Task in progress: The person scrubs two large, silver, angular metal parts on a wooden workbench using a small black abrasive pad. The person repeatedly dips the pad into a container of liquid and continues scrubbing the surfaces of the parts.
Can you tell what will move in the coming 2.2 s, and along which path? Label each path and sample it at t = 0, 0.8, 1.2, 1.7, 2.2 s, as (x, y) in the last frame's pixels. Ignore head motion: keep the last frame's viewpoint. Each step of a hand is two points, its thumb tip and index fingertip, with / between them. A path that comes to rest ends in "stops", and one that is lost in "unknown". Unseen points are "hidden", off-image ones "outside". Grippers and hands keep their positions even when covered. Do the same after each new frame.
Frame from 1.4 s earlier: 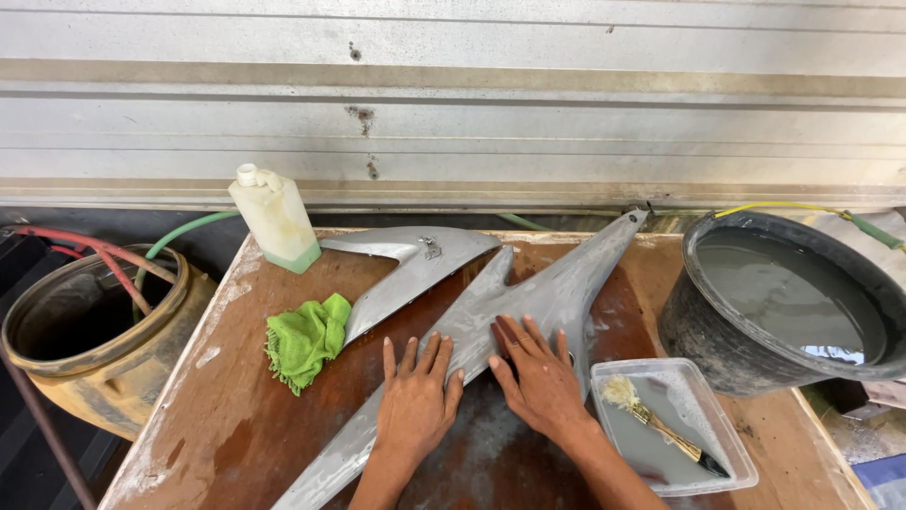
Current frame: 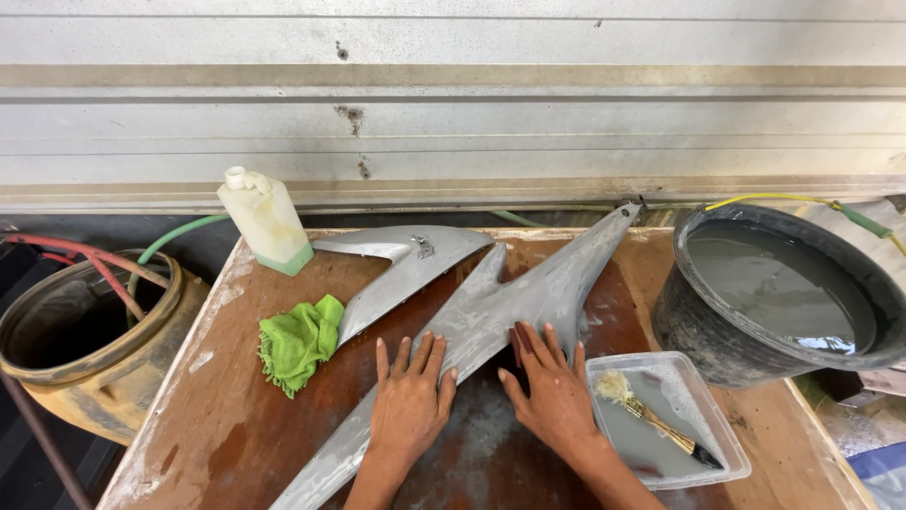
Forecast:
small dark abrasive pad: (520, 343) (491, 361) (478, 371) (497, 357) (519, 343)
right hand: (505, 377)/(520, 337) (484, 408)/(484, 354) (474, 420)/(472, 366) (495, 392)/(493, 343) (509, 373)/(516, 330)

